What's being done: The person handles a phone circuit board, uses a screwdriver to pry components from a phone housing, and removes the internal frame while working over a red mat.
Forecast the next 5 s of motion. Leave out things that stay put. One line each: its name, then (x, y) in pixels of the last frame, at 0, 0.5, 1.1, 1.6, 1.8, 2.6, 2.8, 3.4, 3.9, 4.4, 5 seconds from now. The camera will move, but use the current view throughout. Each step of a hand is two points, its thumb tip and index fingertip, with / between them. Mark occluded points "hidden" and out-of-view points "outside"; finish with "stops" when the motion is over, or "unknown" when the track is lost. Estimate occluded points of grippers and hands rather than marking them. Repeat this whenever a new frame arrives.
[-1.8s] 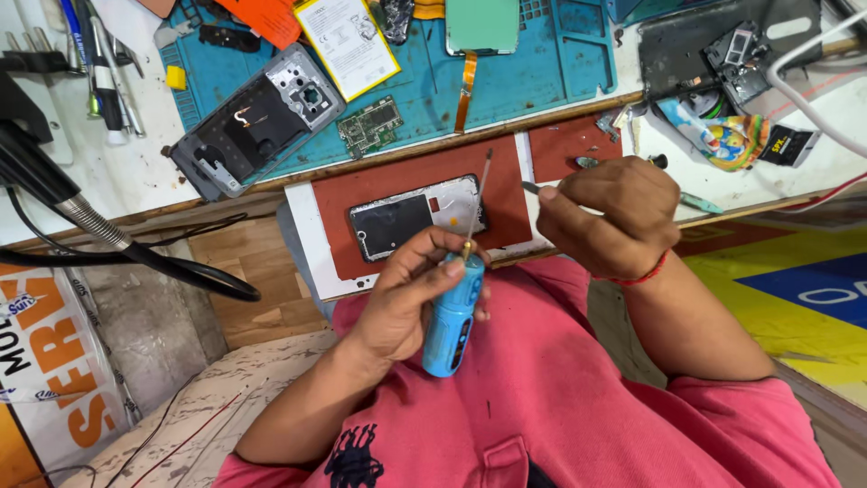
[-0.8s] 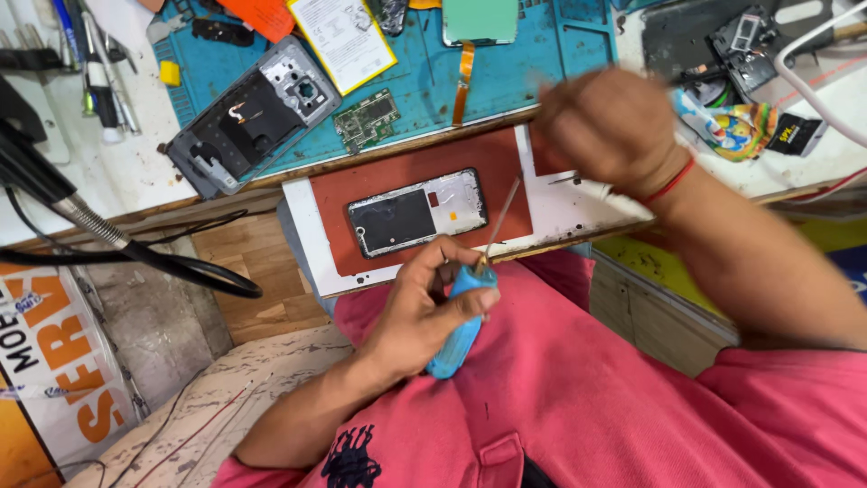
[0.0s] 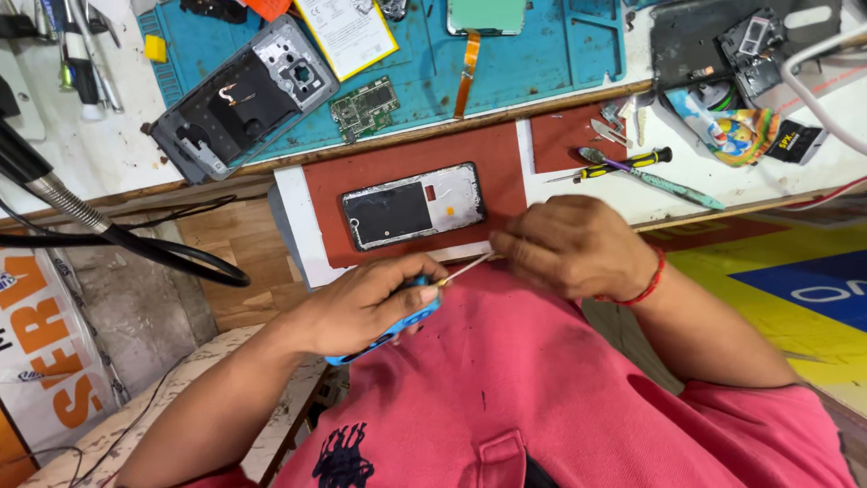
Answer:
blue electric screwdriver tool: (393, 323) (376, 357) (372, 330) (464, 240) (548, 229) (570, 232) (592, 223) (538, 245) (589, 128) (598, 79) (635, 101)
silver and black phone frame: (412, 206) (412, 206) (412, 206) (412, 206) (412, 206) (393, 195) (388, 209) (383, 254) outside outside outside
left hand: (434, 295)/(443, 288) (414, 321)/(430, 322) (383, 342)/(379, 311) (463, 265)/(437, 224) (416, 244)/(364, 183) (368, 250)/(304, 169) (358, 264)/(289, 187) (318, 250)/(407, 202) outside outside outside
right hand: (517, 261)/(496, 237) (500, 270)/(501, 266) (610, 197)/(612, 196) (472, 276)/(479, 205) (526, 237)/(531, 197) (561, 247)/(563, 206) (576, 240)/(583, 196) (530, 264)/(528, 224) (581, 137)/(589, 79) (579, 92)/(597, 25) (626, 129)/(639, 55)

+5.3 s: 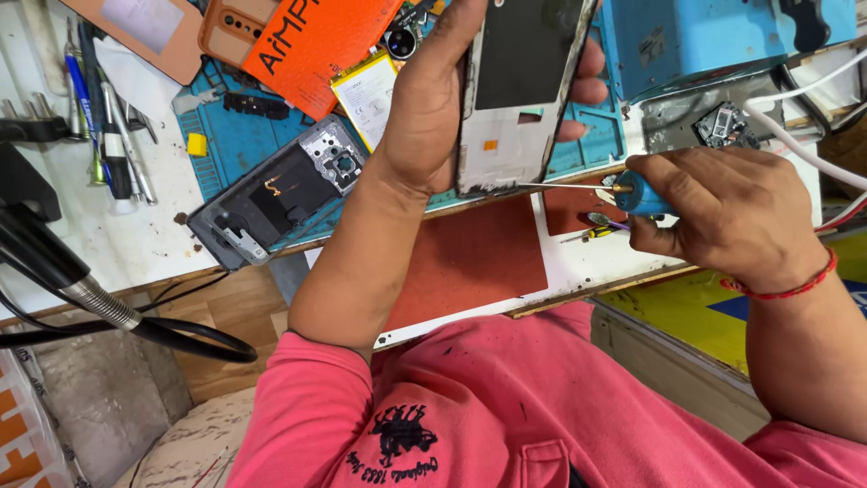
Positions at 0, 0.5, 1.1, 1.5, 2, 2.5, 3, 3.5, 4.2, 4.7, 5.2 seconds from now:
blue electric screwdriver tool: (642, 194) (615, 189) (576, 205) (604, 197) (595, 206) (591, 211) (568, 229) (554, 238) (560, 232) (556, 235) (552, 225)
silver and black phone frame: (523, 81) (516, 76) (485, 46) (446, 19) (441, 9) (462, 14) (463, 5) (443, 10) (450, 3) (465, 5) (481, 13)
left hand: outside/(569, 27) outside/(570, 21) outside outside (318, 1)/outside (343, 9)/outside (343, 2)/outside (319, 19)/outside (310, 15)/outside (324, 40)/outside (349, 62)/outside
right hand: (627, 220)/(640, 155) (604, 212)/(608, 154) (570, 226)/(578, 171) (582, 209)/(599, 164) (573, 217)/(587, 172) (568, 221)/(580, 180) (549, 240)/(560, 198) (536, 254)/(544, 212) (543, 246)/(554, 198) (542, 253)/(540, 214) (532, 243)/(536, 201)

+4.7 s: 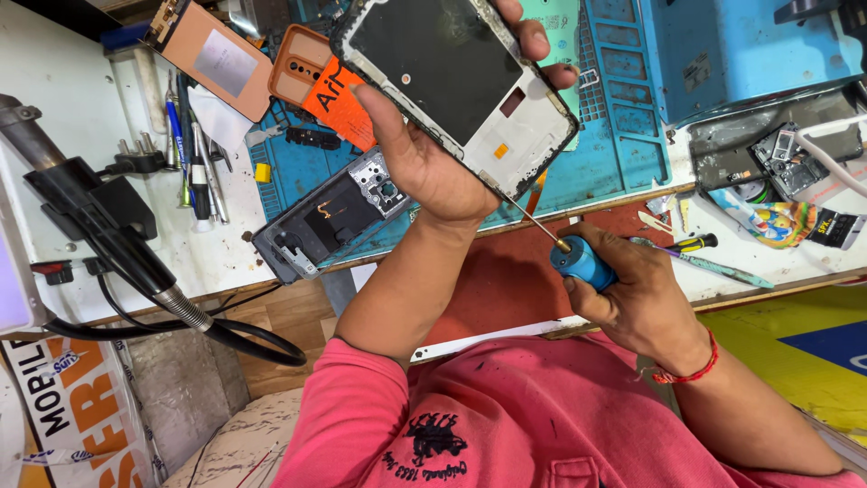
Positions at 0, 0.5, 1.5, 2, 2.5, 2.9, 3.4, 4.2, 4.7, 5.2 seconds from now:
blue electric screwdriver tool: (583, 262) (577, 253) (571, 256) (562, 249) (564, 262) (554, 281) (566, 291) (587, 296) (558, 298) (538, 295)
silver and black phone frame: (459, 84) (475, 90) (470, 91) (483, 92) (510, 121) (490, 163) (512, 184) (474, 207) (438, 191) (441, 191)
left hand: (352, 95)/(475, 32) (373, 114)/(489, 36) (399, 171)/(473, 24) (418, 163)/(491, 21) (436, 183)/(518, 54) (434, 204)/(491, 107) (484, 239)/(516, 137) (429, 242)/(448, 142) (367, 214)/(443, 149) (375, 214)/(447, 150)
right hand: (568, 279)/(566, 240) (555, 270)/(560, 229) (551, 272)/(553, 230) (545, 268)/(547, 219) (547, 280)/(549, 233) (542, 302)/(535, 247) (555, 313)/(543, 270) (574, 314)/(571, 269) (543, 313)/(548, 272) (526, 307)/(530, 266)

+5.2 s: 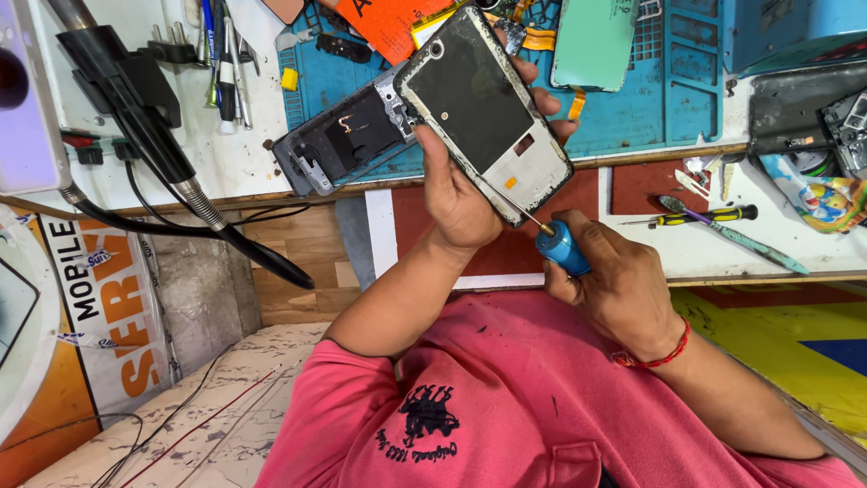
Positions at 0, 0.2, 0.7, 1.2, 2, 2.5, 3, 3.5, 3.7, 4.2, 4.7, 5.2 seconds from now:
blue electric screwdriver tool: (562, 248) (561, 248) (560, 243) (560, 248) (566, 248) (564, 260) (605, 253) (618, 249) (615, 251) (561, 302) (597, 307) (580, 281)
silver and black phone frame: (484, 115) (481, 113) (492, 121) (494, 125) (503, 133) (499, 138) (442, 203) (431, 225) (468, 222) stops
left hand: (409, 132)/(496, 71) (407, 140)/(489, 69) (424, 154)/(495, 69) (424, 166)/(487, 69) (435, 170)/(504, 74) (436, 175)/(500, 80) (373, 226)/(420, 161) (442, 252)/(464, 236) (493, 268)/(525, 279) (477, 303)/(478, 292) (395, 259)/(387, 258) (495, 260)/(461, 199)
right hand: (547, 259)/(559, 216) (547, 257)/(558, 216) (546, 254)/(560, 209) (547, 259)/(549, 220) (551, 264)/(555, 217) (553, 282)/(551, 236) (592, 269)/(589, 230) (600, 262)/(612, 220) (598, 265)/(608, 221) (568, 313)/(546, 266) (586, 319)/(593, 275) (566, 289)/(583, 262)

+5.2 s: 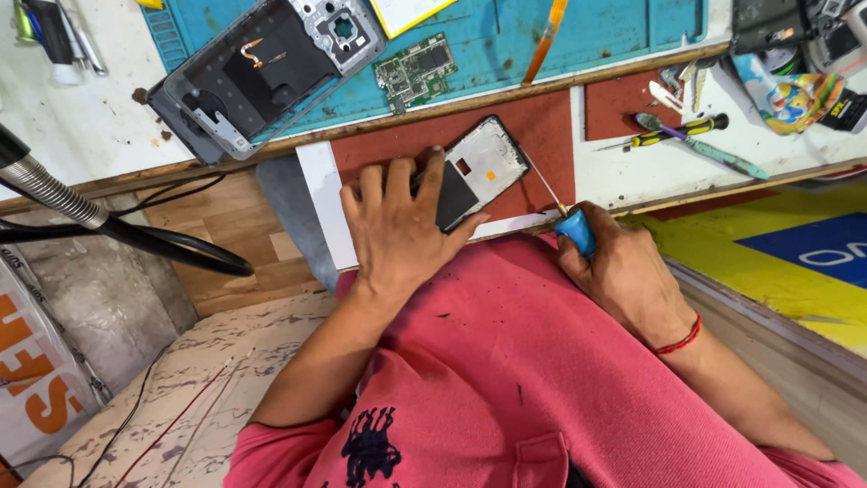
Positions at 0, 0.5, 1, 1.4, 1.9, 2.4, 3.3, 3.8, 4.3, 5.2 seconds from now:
blue electric screwdriver tool: (576, 229) (567, 223) (595, 164) (586, 178) (604, 139) (603, 141) (614, 135) (616, 136) (622, 144) (622, 153)
left hand: (481, 219)/(436, 153) (477, 215)/(438, 155) (486, 211)/(440, 154) (480, 209)/(441, 150) (455, 228)/(439, 150) (448, 232)/(440, 153) (450, 232)/(440, 150) (456, 229)/(443, 150) (450, 229)/(446, 156) (453, 220)/(452, 145)
right hand: (563, 241)/(576, 208) (551, 234)/(563, 207) (579, 182)/(592, 134) (574, 190)/(583, 152) (598, 163)/(596, 109) (604, 163)/(596, 107) (612, 161)/(613, 107) (614, 157)/(613, 104) (618, 160)/(618, 112) (624, 177)/(607, 119)

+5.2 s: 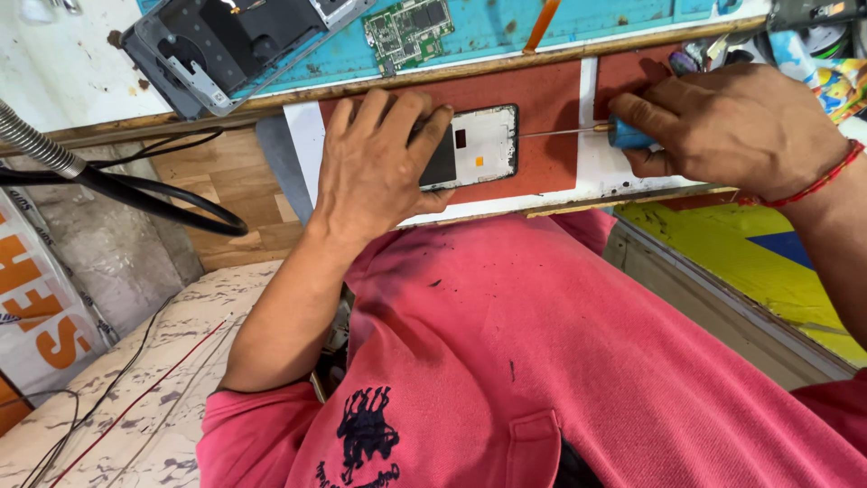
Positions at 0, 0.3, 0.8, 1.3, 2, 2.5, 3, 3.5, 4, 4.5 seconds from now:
blue electric screwdriver tool: (630, 133) (644, 108) (643, 105) (644, 113) (590, 151) (529, 181) (585, 147) (560, 163) (597, 177) (571, 189)
silver and black phone frame: (447, 148) (449, 146) (448, 142) (448, 145) (474, 158) (445, 134) (466, 156) (415, 83) (381, 34) (351, 42)
left hand: (445, 196)/(446, 113) (441, 193)/(449, 112) (447, 189)/(440, 108) (445, 192)/(423, 114) (445, 208)/(417, 124) (442, 176)/(372, 93) (437, 171)/(458, 91) (324, 174)/outside (246, 108)/outside (214, 122)/outside
right hand: (630, 160)/(617, 94) (644, 144)/(635, 73) (643, 140)/(634, 71) (640, 150)/(635, 75) (577, 170)/(571, 110) (511, 205)/(510, 159) (564, 173)/(561, 120) (564, 143)/(546, 94) (581, 190)/(592, 135) (553, 204)/(558, 149)

